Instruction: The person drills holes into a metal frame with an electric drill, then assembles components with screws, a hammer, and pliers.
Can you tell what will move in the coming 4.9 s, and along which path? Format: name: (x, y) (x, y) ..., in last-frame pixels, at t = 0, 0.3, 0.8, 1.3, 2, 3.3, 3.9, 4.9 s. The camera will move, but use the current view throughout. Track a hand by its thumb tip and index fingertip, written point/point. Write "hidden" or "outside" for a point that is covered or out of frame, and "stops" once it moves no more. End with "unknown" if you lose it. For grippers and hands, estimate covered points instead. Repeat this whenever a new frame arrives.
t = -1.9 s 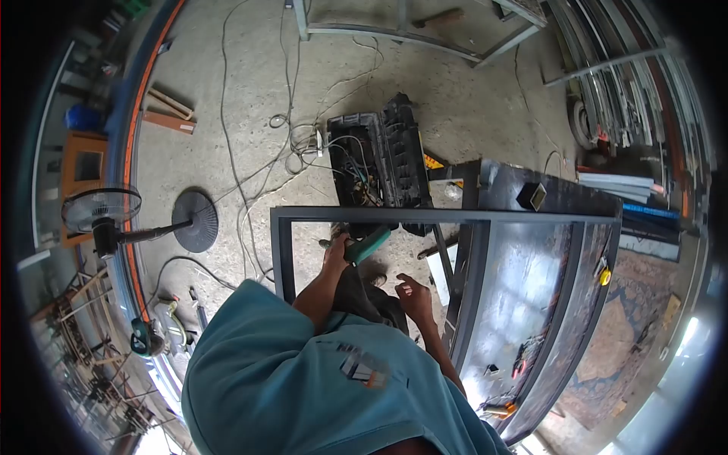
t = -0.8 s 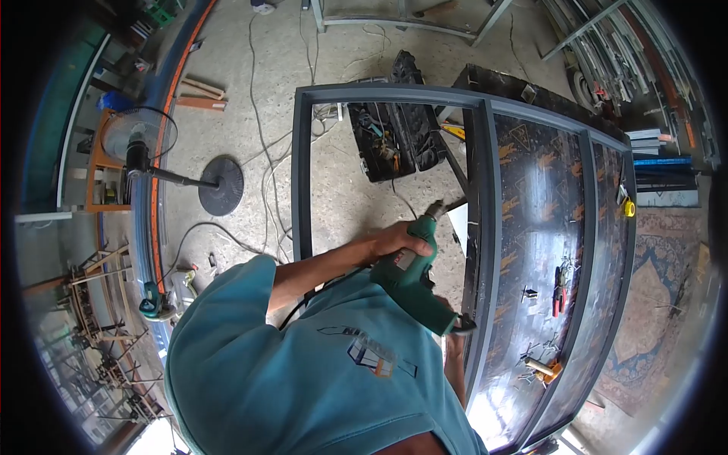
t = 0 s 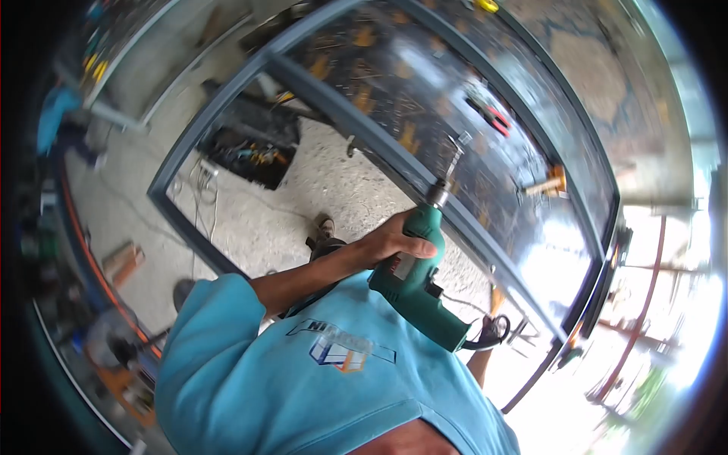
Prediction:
green electric drill: (412, 264) (479, 300) (519, 321) (517, 328) (481, 341) (456, 279) stops
short grey aluminium profile piece: hidden hidden hidden (535, 303) (539, 255) (539, 271) (540, 287) (515, 226)
left hand: (431, 253)/(437, 236) (504, 299)/(501, 278) (532, 329)/(525, 300) (534, 331)/(533, 313) (534, 270)/(538, 263) (536, 272)/(542, 271) (535, 282)/(544, 293) (505, 225)/(517, 226)
right hand: (497, 304)/(493, 304) (492, 346)/(487, 346) (513, 340)/(521, 322) (493, 340)/(517, 337) (468, 347)/(481, 347) (446, 276)/(452, 270) (534, 312)/(543, 313) (539, 308)/(551, 307)

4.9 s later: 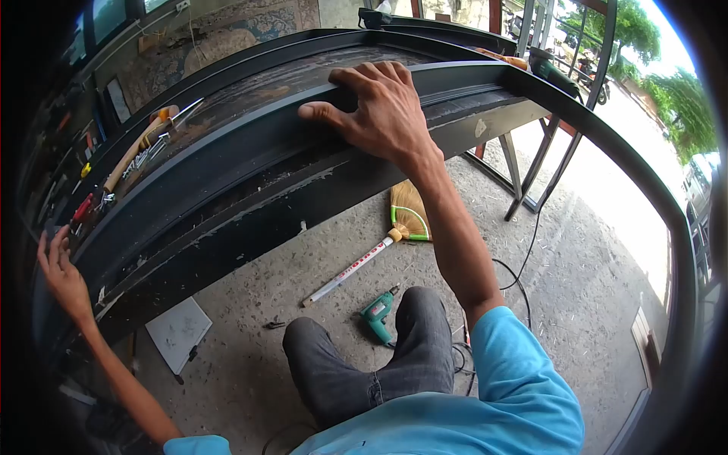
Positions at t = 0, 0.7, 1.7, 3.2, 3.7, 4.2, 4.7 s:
short grey aluminium profile piece: (51, 231) (52, 252) (174, 197) (185, 201) (180, 203) stops
left hand: (57, 248)/(59, 225) (45, 260)/(46, 241) (208, 239)/(201, 240) (194, 233)/(166, 177) (191, 230)/(165, 178) (196, 239)/(152, 167) (203, 237)/(165, 178)
right hand: (303, 116)/(335, 80) (307, 117)/(335, 79) (190, 214)/(172, 165) (209, 206)/(193, 154) (361, 323)/(373, 309) (374, 340)/(392, 324) (366, 329)/(389, 305)

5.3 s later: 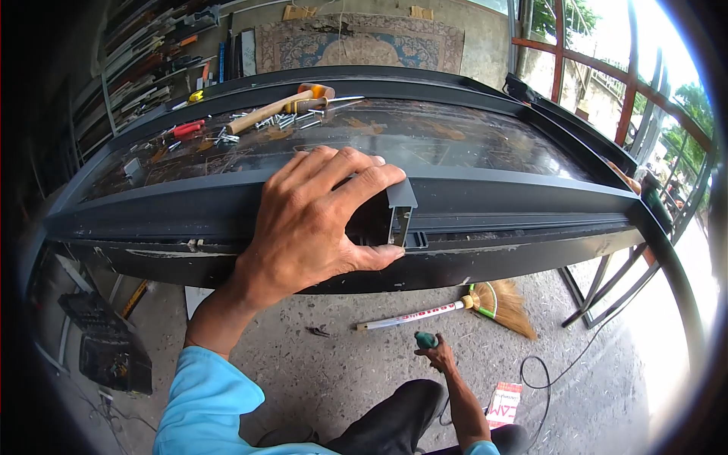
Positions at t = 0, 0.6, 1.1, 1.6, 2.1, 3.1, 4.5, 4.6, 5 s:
green electric drill: (427, 341) (432, 423) (506, 421) (555, 394) (540, 400) (501, 394) (468, 392) (457, 391) (461, 381)
left hand: (391, 253)/(397, 182) (388, 246)/(393, 177) (389, 250)/(399, 143) (391, 255)/(394, 173) (390, 251)/(390, 180) (390, 250)/(392, 176) (391, 255)/(394, 175) (394, 259)/(395, 176) (402, 285)/(389, 174)
right hand: (419, 356)/(435, 336) (428, 450)/(449, 400) (492, 442)/(507, 403) (528, 417)/(530, 389) (526, 415)/(521, 395) (480, 452)/(554, 408) (492, 453)/(520, 404) outside/(520, 407) (469, 442)/(529, 399)

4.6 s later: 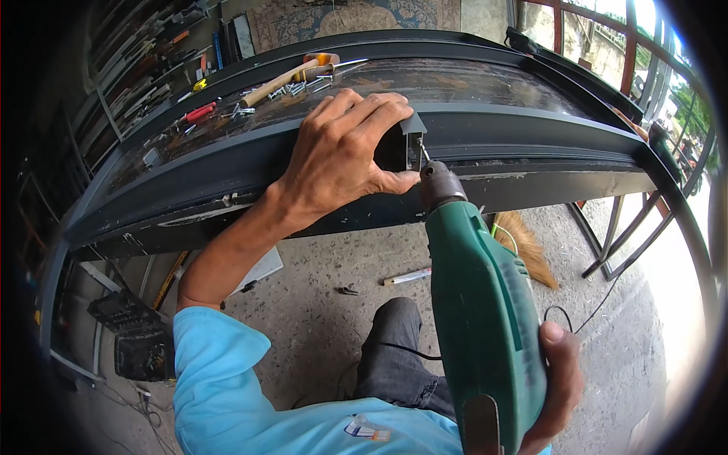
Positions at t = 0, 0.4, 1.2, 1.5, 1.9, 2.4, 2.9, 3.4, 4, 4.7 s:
green electric drill: (482, 313) (480, 294) (483, 286) (474, 298) (475, 299) (479, 298) (484, 296) (482, 295) (487, 286) (495, 348)
left hand: (412, 187)/(404, 112) (421, 204)/(399, 112) (424, 203)/(400, 114) (418, 193)/(405, 112) (405, 180)/(408, 111) (419, 192)/(403, 110) (421, 193)/(403, 111) (419, 195)/(402, 111) (421, 204)/(400, 112) (414, 177)/(404, 114)
right hand: (508, 374)/(542, 320) (497, 347)/(546, 293) (491, 340)/(546, 261) (482, 373)/(531, 275) (476, 364)/(520, 287) (490, 380)/(553, 255) (484, 371)/(560, 256) (482, 368)/(537, 261) (508, 344)/(561, 281) (494, 408)/(559, 357)

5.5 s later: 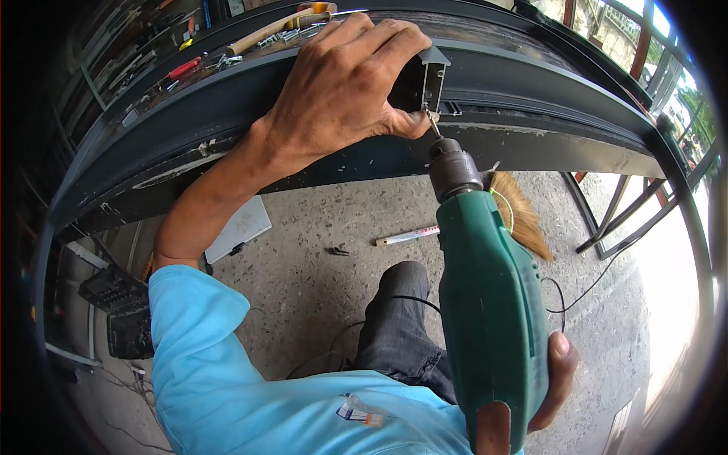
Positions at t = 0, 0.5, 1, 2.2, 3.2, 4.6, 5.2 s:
green electric drill: (489, 307) (483, 304) (473, 285) (478, 282) (480, 282) (490, 305) (534, 315)
short grey aluminium profile piece: (432, 80) (430, 81) (429, 80) (427, 80) (426, 80) (428, 80) (367, 13)
left hand: (429, 127)/(423, 48) (423, 124)/(424, 46) (428, 136)/(421, 45) (433, 136)/(425, 46) (416, 133)/(425, 43) (423, 129)/(421, 44) (337, 19)/(320, 2)
right hand: (483, 371)/(563, 310) (479, 378)/(558, 307) (514, 334)/(547, 278) (466, 363)/(551, 272) (471, 363)/(551, 271) (481, 358)/(555, 308) (505, 387)/(594, 336)

